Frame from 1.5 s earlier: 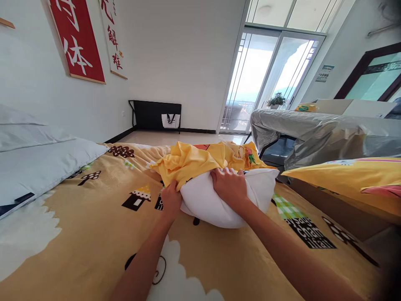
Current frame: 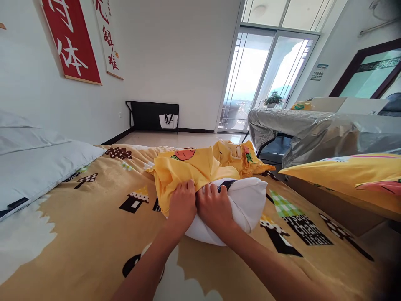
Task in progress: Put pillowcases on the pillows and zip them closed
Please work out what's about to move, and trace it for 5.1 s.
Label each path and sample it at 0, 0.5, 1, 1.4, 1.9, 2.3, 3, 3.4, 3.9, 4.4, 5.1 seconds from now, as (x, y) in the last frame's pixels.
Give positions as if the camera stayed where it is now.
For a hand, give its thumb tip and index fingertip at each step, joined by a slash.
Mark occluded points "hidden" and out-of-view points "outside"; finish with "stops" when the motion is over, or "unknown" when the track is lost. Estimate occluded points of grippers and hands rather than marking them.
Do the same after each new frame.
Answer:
white pillow with navy stripe: (226, 207) (227, 209) (199, 221) (179, 231) (177, 229) (178, 225) (184, 227) (189, 232) (194, 231) (194, 232) (182, 228)
yellow rabbit-print pillowcase: (187, 170) (183, 171) (179, 172) (155, 175) (156, 176) (155, 175) (154, 185) (159, 181) (164, 176) (164, 176) (166, 174)
left hand: (188, 194)/(193, 191) (179, 194)/(182, 191) (169, 197)/(171, 200) (180, 207)/(191, 191) (172, 183)/(171, 187) (161, 181)/(160, 192) (162, 170)/(144, 173) unknown
right hand: (202, 195)/(203, 198) (244, 200)/(252, 178) (227, 206)/(218, 178) outside/(138, 251) outside/(144, 253) (153, 279)/(143, 260) outside/(142, 289) (163, 300)/(155, 281) (181, 299)/(184, 254) (230, 264)/(220, 242) (178, 210)/(179, 203)

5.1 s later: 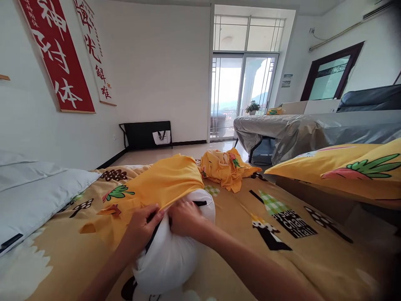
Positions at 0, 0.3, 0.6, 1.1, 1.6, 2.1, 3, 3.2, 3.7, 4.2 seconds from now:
white pillow with navy stripe: (175, 238) (185, 242) (193, 242) (182, 214) (197, 195) (213, 173) (161, 194) (159, 194) (185, 177) hidden
yellow rabbit-print pillowcase: (155, 188) (162, 192) (166, 194) (162, 181) (151, 162) (144, 150) (144, 162) (143, 162) (141, 177) (175, 148)
left hand: (166, 210)/(157, 222) (176, 228)/(175, 228) (174, 234)/(182, 228) (165, 208)/(170, 208) (177, 190)/(179, 204) (195, 170)/(190, 194) (150, 163)/(148, 170) (149, 169)/(147, 176) (172, 180)/(174, 193) (170, 197)/(168, 246)
right hand: (171, 221)/(172, 215) (186, 208)/(185, 209) (205, 218)/(202, 214) (159, 265)/(163, 229) (162, 210)/(160, 197) (161, 190)/(153, 178) (156, 213)/(167, 174) (155, 211)/(158, 181) (158, 182)/(155, 164) unknown

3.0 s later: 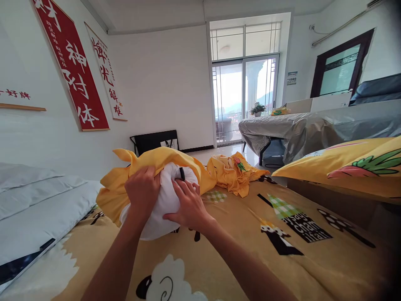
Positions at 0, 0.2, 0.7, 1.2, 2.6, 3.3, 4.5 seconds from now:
white pillow with navy stripe: (166, 199) (164, 199) (187, 183) hidden (200, 218) (174, 212) (178, 234)
yellow rabbit-print pillowcase: (150, 171) (150, 172) (148, 184) (169, 160) (187, 188) (181, 171) (190, 198)
left hand: (155, 172)/(154, 178) (155, 177)/(153, 183) (173, 186)/(175, 196) (167, 197)/(164, 230) (167, 216)/(164, 227) (120, 209)/(118, 219) (112, 198)/(117, 193)
right hand: (163, 216)/(171, 180) (162, 214)/(163, 188) (163, 188)/(161, 172) unknown

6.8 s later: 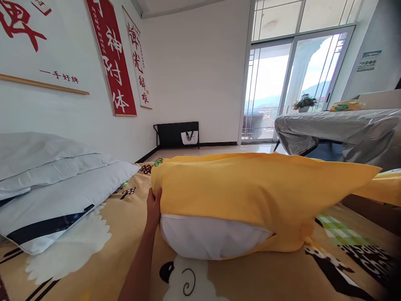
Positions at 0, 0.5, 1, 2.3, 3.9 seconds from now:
white pillow with navy stripe: (210, 234) (212, 235) (216, 239) (215, 222) (223, 234)
yellow rabbit-print pillowcase: (238, 196) (244, 198) (241, 195) (239, 224) (242, 291)
left hand: (161, 188)/(162, 189) (161, 187)/(163, 186) (158, 191)/(152, 181) (165, 208)/(166, 210) (157, 295)/outside

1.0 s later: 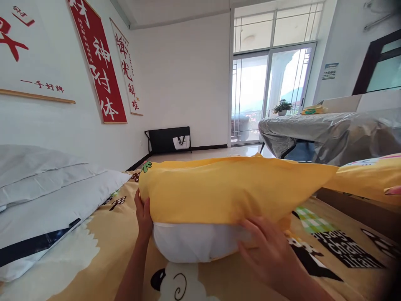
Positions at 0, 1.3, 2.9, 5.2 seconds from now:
white pillow with navy stripe: (200, 239) (203, 224) (208, 235) (210, 192)
yellow rabbit-print pillowcase: (222, 196) (225, 224) (225, 287) (243, 249)
left hand: (147, 198)/(141, 188) (155, 214)/(156, 217) (144, 300)/outside unknown
right hand: (240, 235)/(234, 221) (279, 208)/(267, 196) (156, 300)/(156, 266) (279, 186)/(296, 195)

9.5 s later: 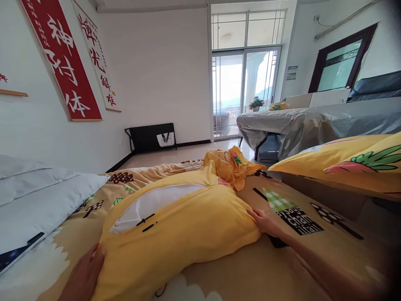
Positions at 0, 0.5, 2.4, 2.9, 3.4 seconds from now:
yellow rabbit-print pillowcase: (179, 227) (178, 234) (166, 200) (170, 206) (175, 215)
left hand: (101, 255)/(104, 247) (96, 278)/(101, 282) (47, 143)/(38, 144) unknown
right hand: (245, 209)/(246, 214) (254, 211)/(265, 220) unknown

